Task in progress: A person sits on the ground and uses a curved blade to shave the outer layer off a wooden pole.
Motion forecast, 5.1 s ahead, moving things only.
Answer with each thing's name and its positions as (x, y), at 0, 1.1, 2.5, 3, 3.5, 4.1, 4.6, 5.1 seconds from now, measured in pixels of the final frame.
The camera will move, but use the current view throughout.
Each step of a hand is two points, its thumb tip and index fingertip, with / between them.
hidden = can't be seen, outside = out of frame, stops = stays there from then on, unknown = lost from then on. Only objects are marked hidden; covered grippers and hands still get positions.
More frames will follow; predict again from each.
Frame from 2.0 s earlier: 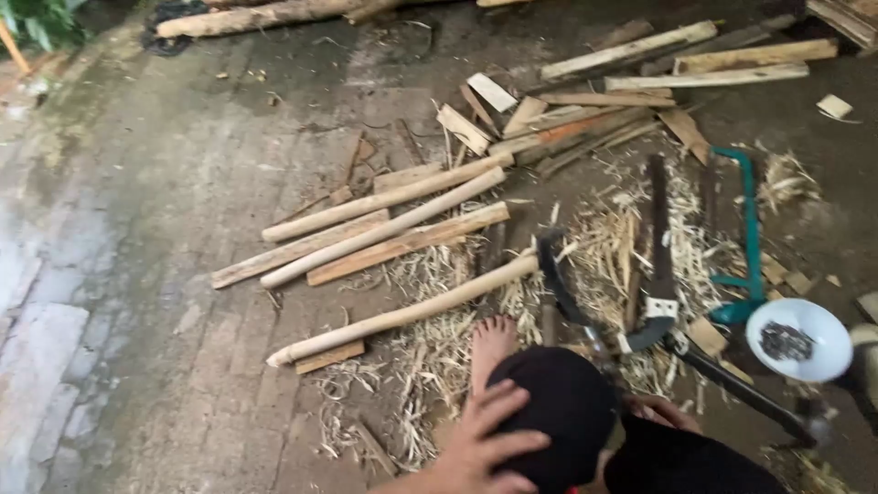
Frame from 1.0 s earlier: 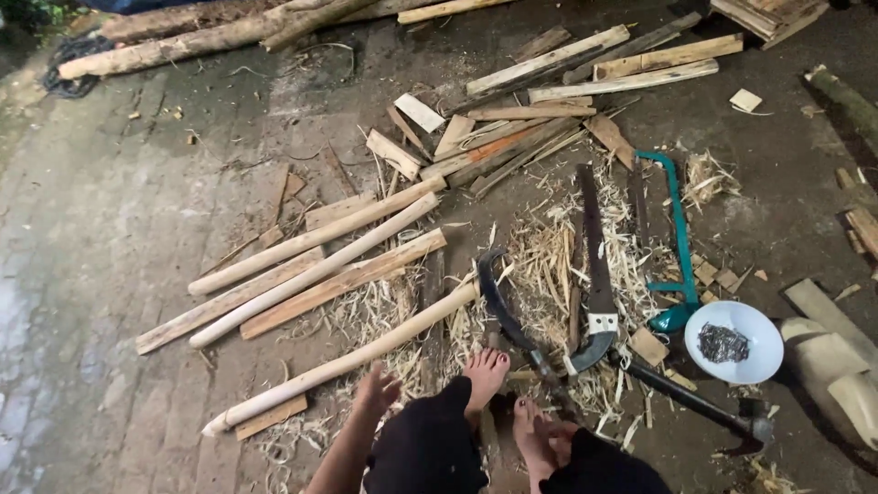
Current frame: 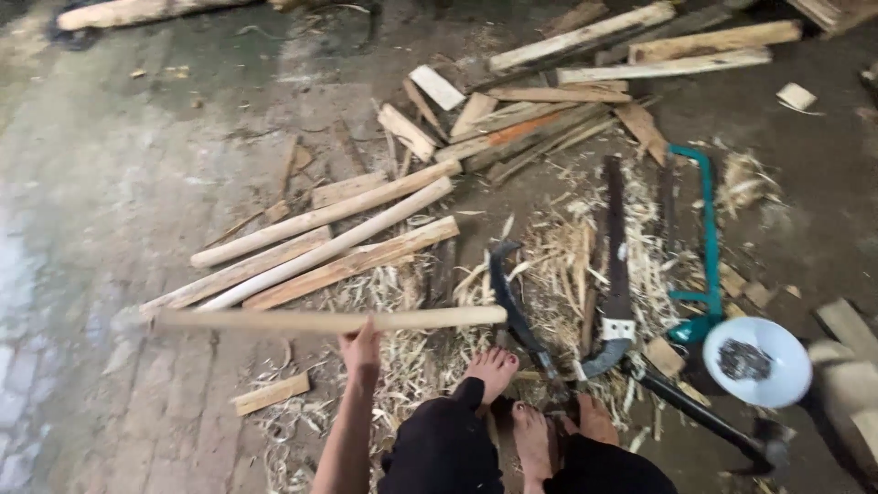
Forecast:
peeled wooden pole with pointed end: (327, 321) (317, 269) (355, 328) (400, 312) (386, 327) (246, 396) (185, 453) (118, 463)
curved billhook blade: (524, 333) (512, 336) outside outside outside (532, 448) (453, 430) (383, 453)
left hand: (366, 319)/(358, 321) (393, 278)/(371, 263) (447, 350)/(424, 347) (474, 347)/(446, 344) (458, 368)/(440, 357) (347, 410)/(324, 404) (255, 443)/(219, 427) (142, 429)/(96, 436)
right hand: (568, 423)/(580, 400) (551, 414)/(567, 394) outside unknown

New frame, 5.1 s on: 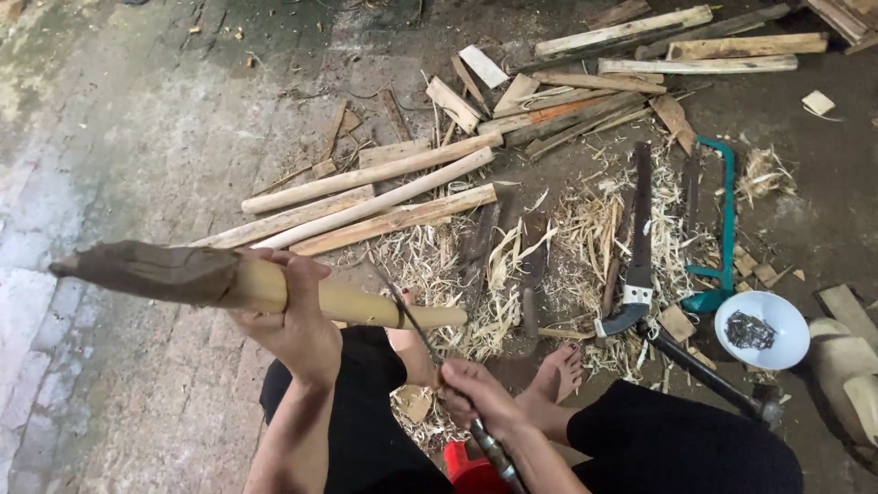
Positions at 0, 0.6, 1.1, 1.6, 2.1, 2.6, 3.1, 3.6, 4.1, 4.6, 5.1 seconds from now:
peeled wooden pole with pointed end: (272, 290) (308, 285) (314, 285) (304, 281) (277, 261) (336, 286) (346, 290) (334, 282) (284, 288) (289, 305) (288, 322)
curved billhook blade: (436, 360) (433, 343) (428, 352) (460, 352) (471, 341) (444, 352) (471, 339) (481, 340) (433, 342) (465, 337) (427, 343)
left hand: (300, 258)/(269, 255) (325, 259)/(298, 243) (329, 254)/(291, 239) (310, 252)/(266, 248) (288, 233)/(228, 229) (362, 301)/(352, 261) (352, 313)/(337, 256) (349, 273)/(338, 257) (248, 297)/(231, 257) (253, 304)/(220, 281) (259, 299)/(217, 307)
right hand: (444, 367)/(444, 384) (444, 369)/(444, 381) (447, 385)/(450, 396) (462, 356)/(453, 371) (473, 343)/(470, 349) (462, 381)/(457, 384) (479, 347)/(466, 365) (488, 347)/(484, 365) (451, 370)/(454, 377) (472, 341)/(478, 356) (445, 365)/(452, 374)

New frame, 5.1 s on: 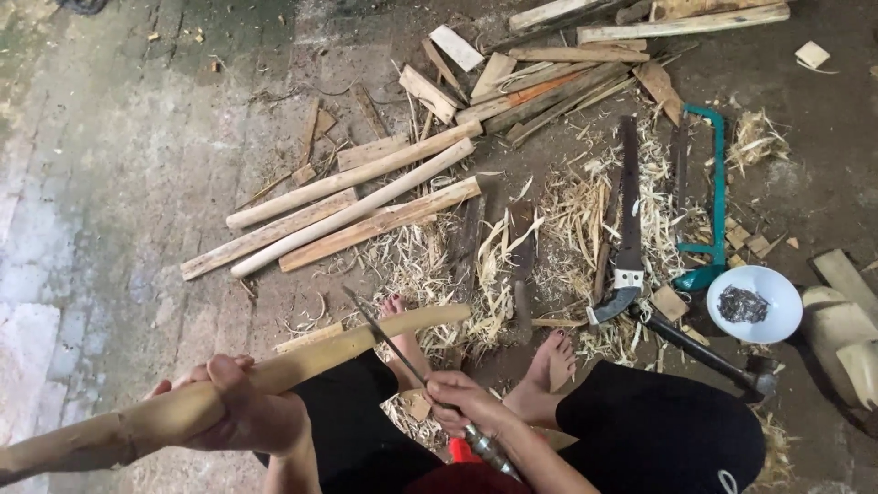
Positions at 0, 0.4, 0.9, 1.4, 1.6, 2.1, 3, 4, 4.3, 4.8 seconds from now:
peeled wooden pole with pointed end: (240, 387) (232, 397) (234, 383) (239, 338) (215, 329) (217, 342) (198, 352) (193, 353) (194, 360) (193, 370)
curved billhook blade: (409, 368) (437, 363) (414, 362) (451, 353) (431, 360) (452, 340) (414, 347) (397, 358) (397, 352) (431, 347)
left hand: (205, 367)/(156, 385) (220, 367)/(158, 389) (216, 363)/(193, 351) (264, 316)/(244, 310) (225, 288)/(234, 299) (231, 312)/(233, 312) (195, 330)/(197, 331) (193, 325)/(190, 332) (189, 335)/(185, 338) (179, 344)/(184, 348)
right hand: (430, 389)/(436, 399) (445, 369)/(444, 380) (434, 385)/(443, 397) (457, 362)/(460, 379) (441, 370)/(453, 390) (453, 343)/(453, 360) (424, 352)/(418, 358) (423, 406)/(425, 398) (412, 402)/(420, 389) (437, 369)/(443, 370)

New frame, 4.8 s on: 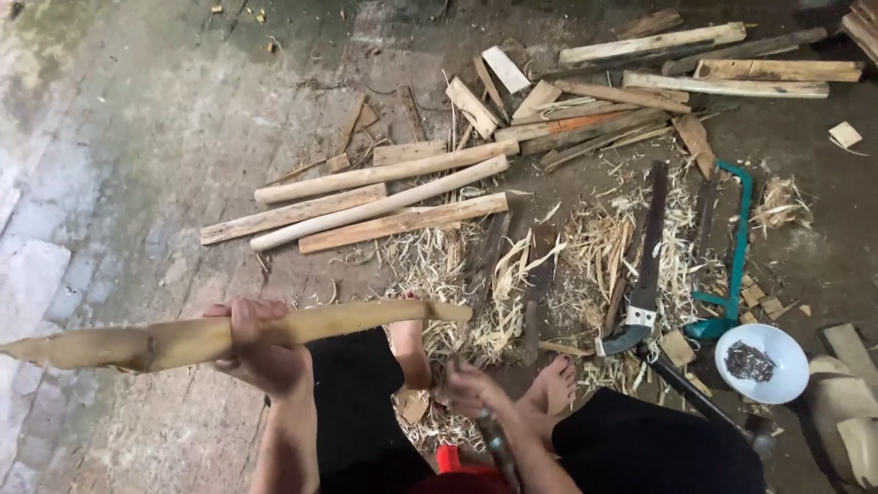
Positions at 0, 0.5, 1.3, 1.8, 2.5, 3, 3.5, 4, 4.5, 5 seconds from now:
peeled wooden pole with pointed end: (244, 336) (246, 328) (275, 359) (289, 353) (306, 352) (291, 349) (280, 351) (282, 347) (291, 337) (296, 336)
curved billhook blade: (450, 354) (461, 344) (499, 340) (490, 334) (452, 333) (449, 341) (431, 349) (445, 344) (429, 344) (478, 329)
left hand: (236, 309)/(239, 314) (235, 302)/(230, 308) (301, 326)/(278, 328) (307, 323)/(269, 326) (290, 320)/(262, 331) (271, 316)/(268, 324) (278, 318)/(272, 330) (262, 312)/(266, 318) (267, 313)/(269, 311) (271, 318)/(265, 312)
right hand: (453, 377)/(459, 378) (462, 368)/(462, 371) (501, 367)/(494, 370) (489, 360)/(484, 375) (459, 356)/(462, 346) (455, 365)/(456, 379) (460, 378)/(445, 352) (450, 369)/(448, 366) (442, 367)/(442, 378) (481, 349)/(476, 357)

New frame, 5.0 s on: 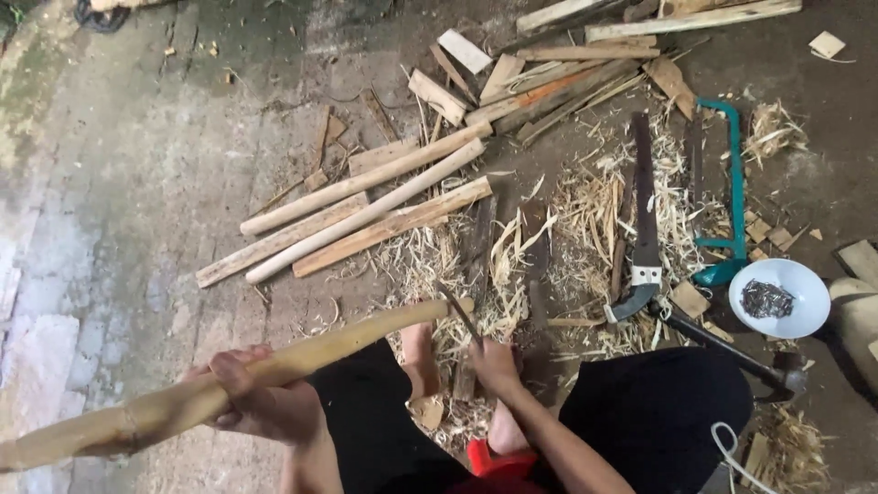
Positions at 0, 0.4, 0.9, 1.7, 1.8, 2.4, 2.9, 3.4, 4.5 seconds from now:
peeled wooden pole with pointed end: (247, 381) (243, 378) (247, 382) (246, 389) (248, 390) (249, 398) (252, 396) (243, 394) (237, 400)
curved billhook blade: (469, 327) (469, 328) (441, 347) (451, 346) (419, 364) (460, 346) (448, 350) (438, 351) (415, 359)
left hand: (214, 370)/(213, 363) (211, 360)/(209, 356) (212, 370)/(204, 361) (246, 381)/(232, 368) (263, 372)/(235, 369) (253, 392)/(232, 390) (273, 385)/(250, 383) (246, 389)/(226, 383) (242, 388)/(224, 387)
right hand: (475, 347)/(472, 356) (471, 350)/(469, 356) (441, 351)/(443, 382) (459, 358)/(452, 371) (432, 391)/(435, 391) (466, 364)/(463, 368) (454, 371)/(452, 367) (442, 376)/(444, 376) (433, 392)/(431, 385)

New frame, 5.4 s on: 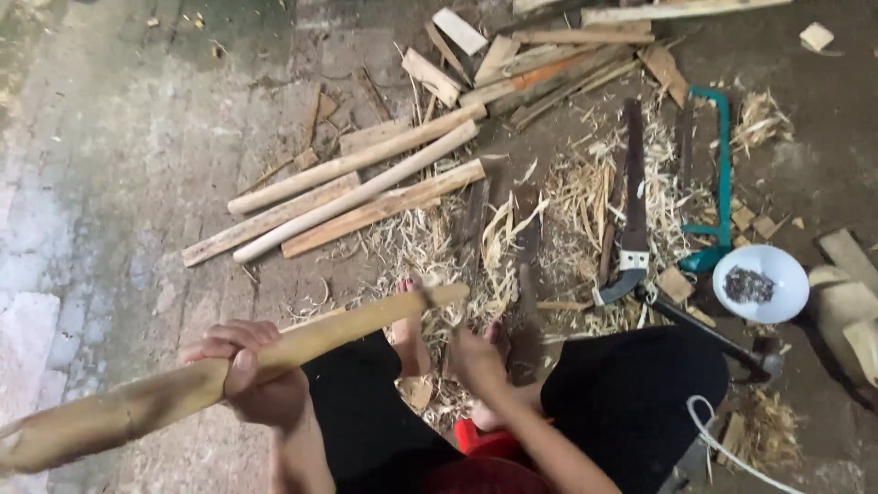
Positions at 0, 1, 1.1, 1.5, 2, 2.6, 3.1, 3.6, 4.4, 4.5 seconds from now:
peeled wooden pole with pointed end: (240, 370) (240, 366) (240, 363) (236, 360) (241, 366) (246, 375) (253, 366) (246, 368) (241, 345) (245, 341)
curved billhook blade: (446, 322) (430, 333) (440, 324) (433, 322) (457, 320) (425, 339) (420, 344) (445, 339) (464, 319) (444, 333)
left hand: (251, 357)/(228, 353) (236, 357)/(218, 351) (236, 357)/(223, 353) (214, 348)/(207, 346) (233, 348)/(230, 344) (247, 370)/(235, 361) (240, 360)/(222, 349) (212, 360)/(204, 354) (195, 337)/(194, 331) (198, 331)/(198, 327)
right hand: (450, 350)/(450, 349) (470, 334)/(469, 324) (450, 338)/(451, 347) (444, 346)/(444, 348) (460, 330)/(478, 331) (434, 357)/(439, 359) (437, 356)/(436, 374) (447, 351)/(456, 365) (466, 330)/(460, 330) (449, 342)/(447, 346)

